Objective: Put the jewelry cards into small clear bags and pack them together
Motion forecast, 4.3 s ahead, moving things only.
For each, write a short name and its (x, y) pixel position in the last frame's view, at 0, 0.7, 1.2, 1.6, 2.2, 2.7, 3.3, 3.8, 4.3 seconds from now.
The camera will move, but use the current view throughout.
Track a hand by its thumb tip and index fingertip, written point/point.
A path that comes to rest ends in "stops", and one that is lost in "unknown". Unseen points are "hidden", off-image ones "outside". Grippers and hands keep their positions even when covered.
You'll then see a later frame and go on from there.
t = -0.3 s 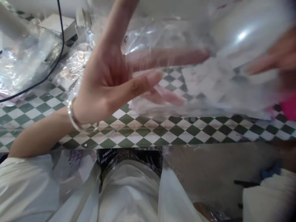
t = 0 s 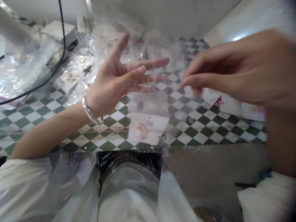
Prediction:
white card with rose-gold jewelry: (148, 129) (142, 119) (141, 119) (140, 115) stops
small clear bag with recycling mark: (152, 102) (148, 104) (148, 104) (147, 99) (147, 100) (146, 98) (147, 115) (146, 117) (145, 117)
left hand: (144, 75)/(158, 33) (140, 71)/(150, 67) (142, 70)/(154, 66) (125, 62)/(136, 55) (130, 54)/(138, 53) (130, 49)/(139, 50) (126, 114)/(138, 114) (122, 124)/(139, 127) (120, 132)/(132, 127)

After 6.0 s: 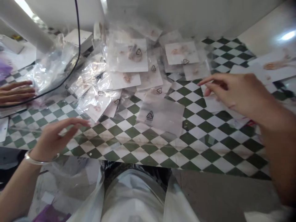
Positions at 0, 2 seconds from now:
left hand: (81, 127)/(89, 123) (44, 87)/(42, 76)

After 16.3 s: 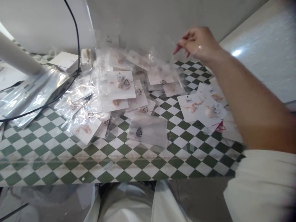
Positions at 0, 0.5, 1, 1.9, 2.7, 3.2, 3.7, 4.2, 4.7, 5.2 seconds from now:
white barcode card with gold jewelry: (191, 106) (191, 106) (191, 106) (191, 106) (191, 106) (182, 101) (165, 92) (144, 113) (146, 123) (144, 121)
small clear bag with recycling mark: (166, 49) (167, 61) (168, 82) (137, 148) (131, 156) (129, 150) (130, 147) (125, 146) (123, 149) (126, 150)

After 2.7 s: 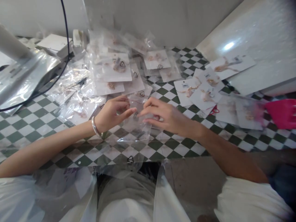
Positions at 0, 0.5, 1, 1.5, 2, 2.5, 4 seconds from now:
white barcode card with gold jewelry: (187, 91) (179, 81) (164, 62) (143, 93) (145, 102) (142, 97) (121, 102)
small clear bag with recycling mark: (129, 136) (127, 130) (128, 128) (123, 128) (122, 129) (124, 126) (116, 116)
left hand: (136, 108)/(127, 117) (128, 109)/(121, 108) (126, 110)/(133, 98) (128, 106)/(132, 92) (131, 110)/(138, 93) (130, 111)/(138, 83) (114, 76)/(123, 74)

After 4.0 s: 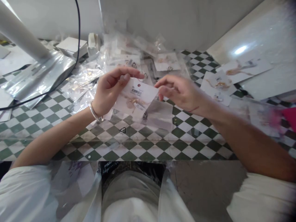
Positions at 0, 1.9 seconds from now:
white barcode card with gold jewelry: (135, 100) (145, 139)
small clear bag with recycling mark: (129, 114) (150, 117)
left hand: (130, 76)/(139, 74) (142, 76)/(150, 78)
right hand: (156, 88)/(154, 90) (164, 66)/(166, 74)

